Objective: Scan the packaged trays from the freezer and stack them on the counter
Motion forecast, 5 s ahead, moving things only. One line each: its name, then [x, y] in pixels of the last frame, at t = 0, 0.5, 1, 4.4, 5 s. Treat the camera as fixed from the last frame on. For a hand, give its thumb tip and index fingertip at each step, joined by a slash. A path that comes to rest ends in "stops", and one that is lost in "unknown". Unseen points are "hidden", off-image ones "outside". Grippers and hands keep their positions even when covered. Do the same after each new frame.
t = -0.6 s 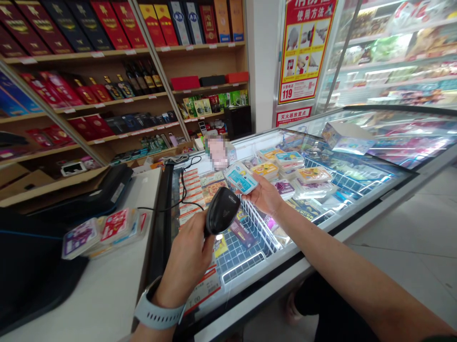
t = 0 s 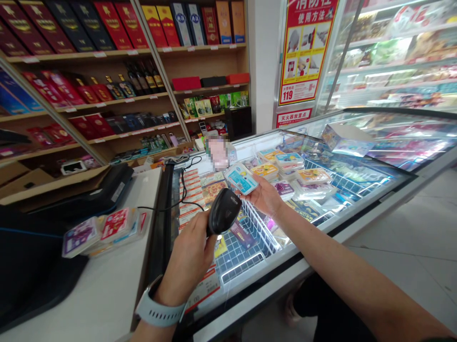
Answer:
black handheld barcode scanner: [224, 211] [226, 212] [226, 212] [220, 219] [228, 215]
blue-label packaged tray: [241, 179] [242, 179] [242, 179] [110, 222] [110, 222]
left hand: [212, 232]/[216, 219] [213, 232]/[217, 218] [212, 233]/[219, 217] [222, 228]/[224, 214] [219, 233]/[223, 219]
right hand: [253, 175]/[242, 177] [253, 175]/[241, 177] [254, 175]/[241, 176] [205, 230]/[201, 201] [303, 182]/[307, 166]

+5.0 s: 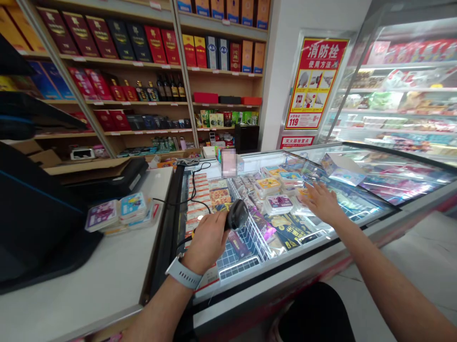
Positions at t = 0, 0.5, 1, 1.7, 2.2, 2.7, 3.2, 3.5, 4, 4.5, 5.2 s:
yellow-label packaged tray: [304, 196] [304, 198] [306, 201] [297, 203] [290, 202] [283, 201] [269, 189] [252, 184] stops
left hand: [227, 229]/[231, 217] [227, 228]/[230, 214] [227, 228]/[231, 213] [227, 228]/[230, 213] [226, 228]/[229, 214] [226, 228]/[229, 215] [225, 227]/[228, 213] stops
right hand: [302, 198]/[306, 185] [303, 206]/[303, 190] [305, 207]/[306, 191] [294, 214]/[298, 192] unknown

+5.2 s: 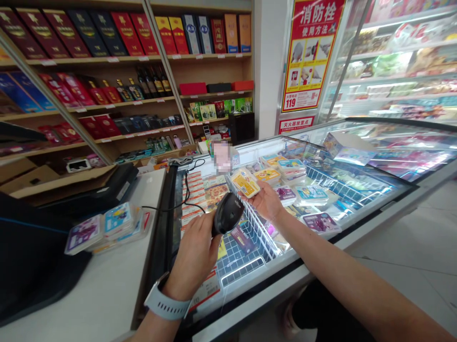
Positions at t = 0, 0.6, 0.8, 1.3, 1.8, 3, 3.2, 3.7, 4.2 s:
yellow-label packaged tray: [246, 183] [245, 183] [246, 184] [246, 183] [245, 184] [211, 177] [138, 203] [58, 240] [59, 231]
right hand: [257, 181]/[249, 179] [255, 182]/[248, 179] [256, 182]/[248, 179] [256, 183]/[249, 177] [256, 183]/[248, 179] [213, 192]/[212, 176] [139, 217]/[126, 201] [52, 249]/[71, 238] [17, 272]/[60, 237]

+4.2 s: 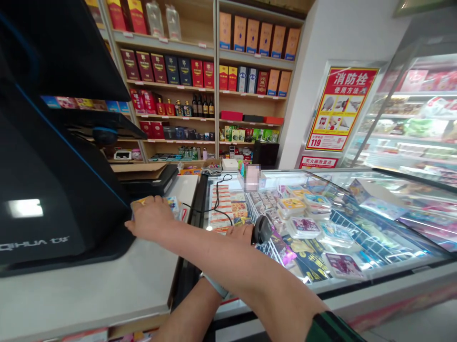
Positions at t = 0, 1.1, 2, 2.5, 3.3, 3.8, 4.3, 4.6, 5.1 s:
purple-label packaged tray: [343, 265] [343, 265] [343, 265] [338, 261] [345, 256] [330, 254] [319, 250] [311, 233] [285, 204]
right hand: [117, 224]/[138, 208] [248, 231]/[249, 208] [332, 269]/[348, 249] [331, 267]/[340, 245] [368, 255]/[340, 240] [347, 247]/[333, 242] [335, 241]/[314, 231] [330, 234]/[314, 224] [297, 202]/[285, 195]

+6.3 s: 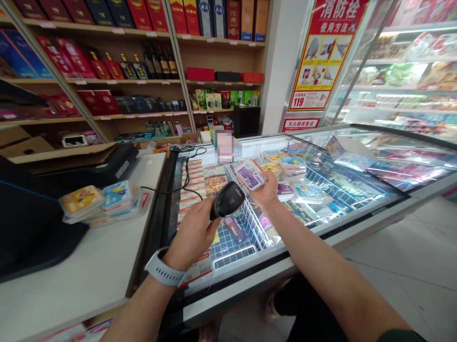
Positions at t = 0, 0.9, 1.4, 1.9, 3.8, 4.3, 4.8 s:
purple-label packaged tray: [250, 175] [249, 175] [249, 177] [249, 176] [104, 195] [107, 193] [110, 192]
right hand: [262, 174]/[253, 162] [260, 174]/[252, 163] [260, 175]/[252, 163] [259, 174]/[251, 163] [109, 205]/[107, 193] [83, 217]/[79, 193] [197, 206]/[188, 178]

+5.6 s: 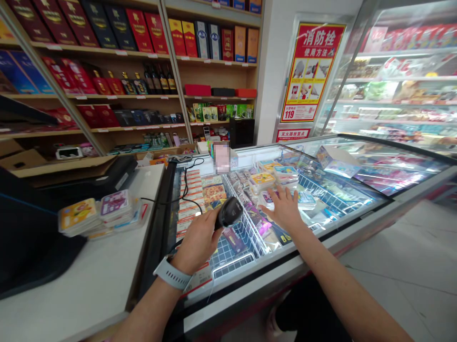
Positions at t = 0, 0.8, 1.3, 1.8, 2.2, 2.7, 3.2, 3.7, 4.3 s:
purple-label packaged tray: [269, 199] [264, 203] [273, 196] [274, 192] [264, 192] [252, 185] stops
right hand: [262, 206]/[270, 190] [272, 209]/[262, 195] [275, 200]/[272, 186] [273, 199]/[274, 195] [264, 200]/[265, 198] [265, 179]/[255, 177] [262, 184]/[254, 180] stops

